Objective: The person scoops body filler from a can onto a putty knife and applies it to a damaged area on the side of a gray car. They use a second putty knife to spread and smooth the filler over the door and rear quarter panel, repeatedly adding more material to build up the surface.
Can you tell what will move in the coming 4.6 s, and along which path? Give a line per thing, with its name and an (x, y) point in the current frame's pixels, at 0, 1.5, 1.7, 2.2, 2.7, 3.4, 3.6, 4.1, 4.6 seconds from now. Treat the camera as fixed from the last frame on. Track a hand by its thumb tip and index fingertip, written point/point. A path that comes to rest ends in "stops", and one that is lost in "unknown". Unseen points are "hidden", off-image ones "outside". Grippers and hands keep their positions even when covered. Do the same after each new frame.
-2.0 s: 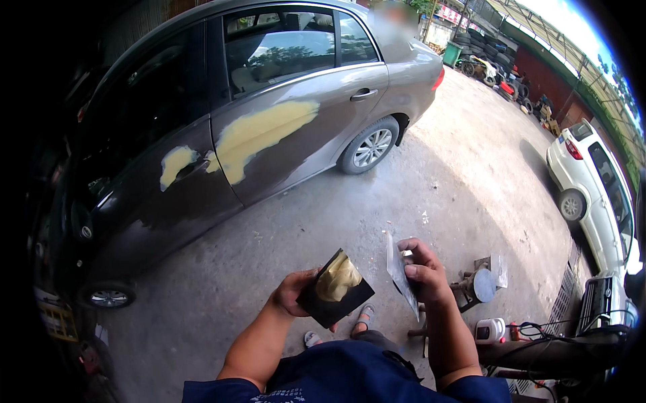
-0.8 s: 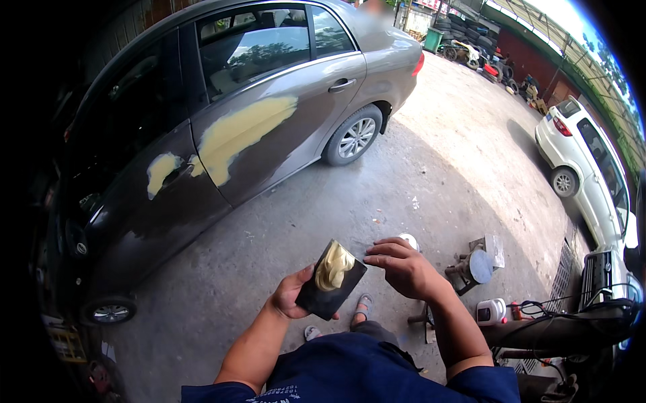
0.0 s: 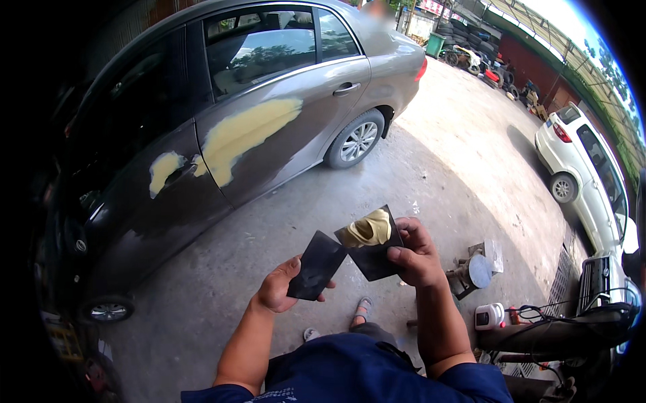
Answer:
long dark metal putty knife: (317, 266) (299, 232) (318, 214) (311, 240) (245, 206) (189, 184) (195, 172) (201, 177) (200, 154)
gray metal putty spreader: (373, 243) (360, 256) (341, 251) (327, 207) (260, 179) (244, 184) (218, 202) (207, 147) (235, 139)
left hand: (297, 261)/(325, 254) (275, 235)/(306, 215) (310, 238)/(317, 213) (276, 236)/(314, 220) (235, 214)/(247, 200) (169, 189)/(199, 175) (185, 188)/(200, 174) (181, 175)/(208, 166) (199, 162)/(198, 148)
right hand: (384, 260)/(377, 230) (366, 255)/(361, 233) (347, 243)/(340, 226) (345, 216)/(322, 208) (286, 202)/(262, 187) (247, 187)/(243, 171) (221, 193)/(222, 182) (228, 153)/(207, 146) (242, 140)/(244, 127)

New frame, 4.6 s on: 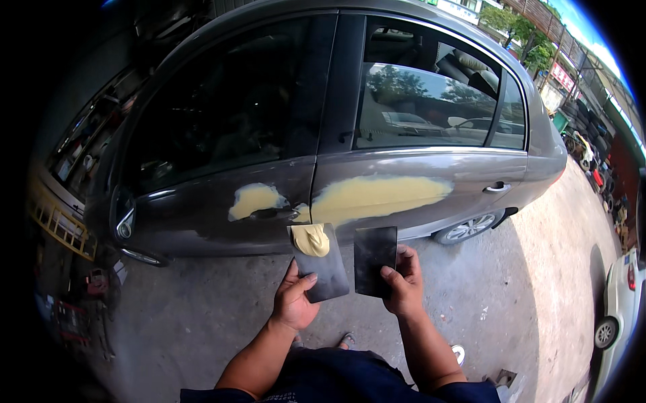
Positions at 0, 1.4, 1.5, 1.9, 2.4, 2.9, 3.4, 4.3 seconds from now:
long dark metal putty knife: (319, 262) (293, 235) (293, 233) (311, 239) (289, 259) (274, 301) (271, 306) (270, 307)
gray metal putty spreader: (376, 262) (325, 267) (339, 271) (336, 239) (356, 235) (336, 204) (332, 219) (330, 220)
left hand: (314, 278)/(318, 245) (288, 245)/(295, 225) (288, 245)/(295, 223) (308, 258)/(315, 231) (286, 279)/(290, 259) (269, 314)/(274, 298) (266, 319)/(271, 304) (265, 320)/(270, 304)
right hand: (384, 270)/(394, 248) (323, 281)/(321, 259) (331, 278)/(333, 259) (333, 266)/(333, 243) (351, 251)/(354, 234) (333, 222)/(328, 203) (329, 234)/(324, 217) (327, 234)/(322, 218)

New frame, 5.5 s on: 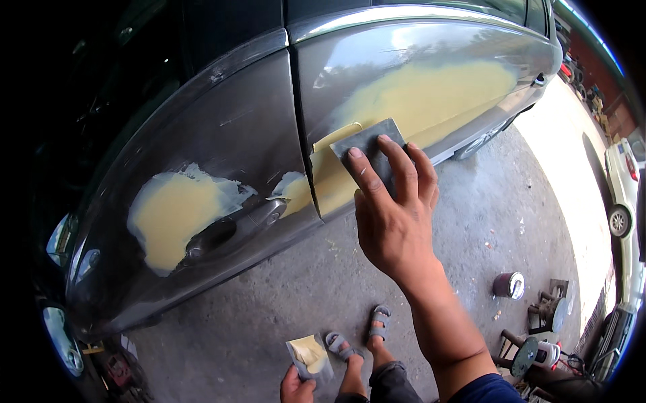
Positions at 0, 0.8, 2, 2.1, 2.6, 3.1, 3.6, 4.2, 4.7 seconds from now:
long dark metal putty knife: (310, 360) (313, 354) (335, 249) (338, 243) (317, 299) (327, 327) (330, 327) (333, 322) (328, 324)
gray metal putty spreader: (371, 154) (382, 135) (389, 237) (380, 251) (415, 113) (404, 126) (422, 116) (426, 94) (413, 160)
left hand: (313, 383)/(309, 357) (317, 380)/(313, 352) (343, 297)/(336, 233) (344, 296)/(343, 233) (324, 337)/(316, 296) (332, 360)/(331, 325) stops
right hand: (371, 197)/(353, 158) (386, 176)/(367, 139) (400, 282)/(389, 247) (395, 292)/(379, 263) (416, 157)/(409, 108) (402, 172)/(394, 124) (416, 159)/(414, 111) (425, 138)/(422, 93) (406, 189)/(405, 156)

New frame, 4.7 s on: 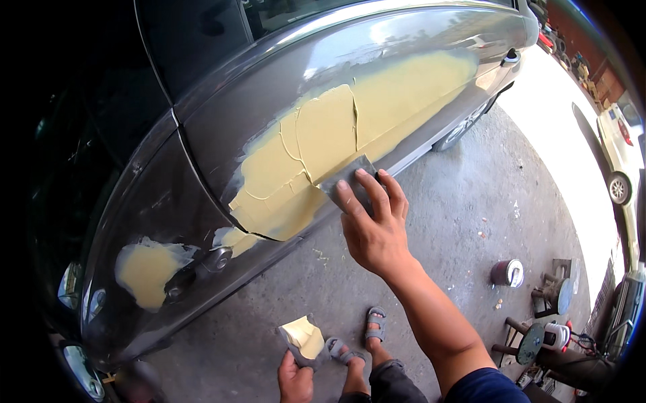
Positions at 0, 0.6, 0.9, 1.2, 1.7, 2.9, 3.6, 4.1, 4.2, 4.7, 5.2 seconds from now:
long dark metal putty knife: (302, 341) (302, 340) (293, 329) (292, 305) (326, 256) (332, 310) (330, 308) (333, 307) (333, 305) (338, 259) (363, 225)
gray metal putty spreader: (350, 184) (359, 162) (371, 169) (378, 163) (360, 246) (371, 100) (395, 95) (405, 142) (414, 115) (416, 190) (453, 244)
left hand: (310, 370)/(304, 338) (310, 369)/(304, 337) (305, 364)/(295, 324) (301, 343)/(290, 294) (333, 306)/(324, 244) (333, 345)/(334, 305) (330, 341)/(332, 303) (332, 341)/(333, 302) (333, 340)/(334, 299) (340, 302)/(333, 245) (364, 281)/(360, 207)
right hand: (350, 213)/(338, 184) (354, 194)/(346, 164) (366, 198)/(360, 168) (378, 193)/(372, 166) (377, 291)/(361, 255) (378, 147)/(367, 101) (399, 138)/(392, 95) (401, 172)/(398, 139) (409, 150)/(407, 115) (410, 223)/(412, 184) (453, 270)/(447, 241)

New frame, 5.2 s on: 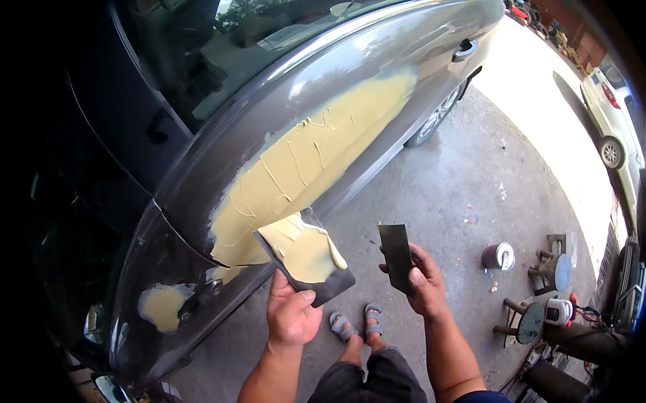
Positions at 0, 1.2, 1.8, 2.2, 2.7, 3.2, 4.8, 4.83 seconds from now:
long dark metal putty knife: (305, 257) (414, 260) (381, 228) (343, 262) (346, 298) (346, 298) (351, 291) (350, 289)
gray metal putty spreader: (397, 258) (468, 246) (405, 225) (390, 152) (342, 134) (357, 131) (379, 113) (379, 115)
left hand: (310, 298)/(301, 243) (400, 267)/(408, 243) (380, 258)/(374, 228) (341, 285)/(334, 261) (345, 315)/(341, 296) (347, 314)/(344, 295) (351, 306)/(346, 287) (351, 305)/(347, 287)
right hand: (397, 281)/(391, 255) (491, 257)/(490, 245) (414, 260)/(409, 234) (393, 181)/(392, 153) (347, 164)/(336, 133) (359, 157)/(351, 128) (382, 144)/(380, 117) (379, 143)/(378, 116)

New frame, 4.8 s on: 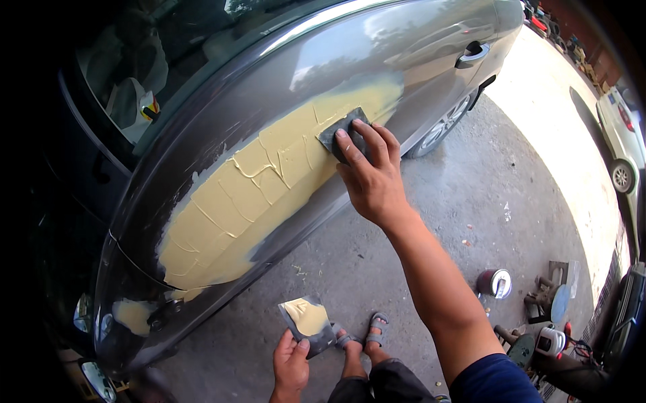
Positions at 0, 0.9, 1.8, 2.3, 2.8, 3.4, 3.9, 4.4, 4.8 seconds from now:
long dark metal putty knife: (307, 323) (295, 272) (310, 288) (310, 300) (309, 302) (314, 301) (317, 300) stops
gray metal putty spreader: (346, 135) (376, 204) (354, 111) (362, 100) (373, 99) (366, 141) (385, 133) (391, 122) (396, 114)
left hand: (305, 340)/(304, 320) (296, 296)/(287, 263) (312, 315)/(301, 287) (311, 328)/(306, 299) (311, 328)/(304, 300) (316, 328)/(310, 299) (317, 326)/(311, 298) (318, 325)/(313, 295) (320, 322)/(314, 293)
right hand: (347, 168)/(341, 138) (374, 237)/(372, 203) (358, 148)/(352, 108) (364, 136)/(359, 98) (375, 134)/(371, 98) (363, 166)/(359, 138) (382, 160)/(380, 130) (390, 151)/(388, 121) (391, 142)/(391, 110)

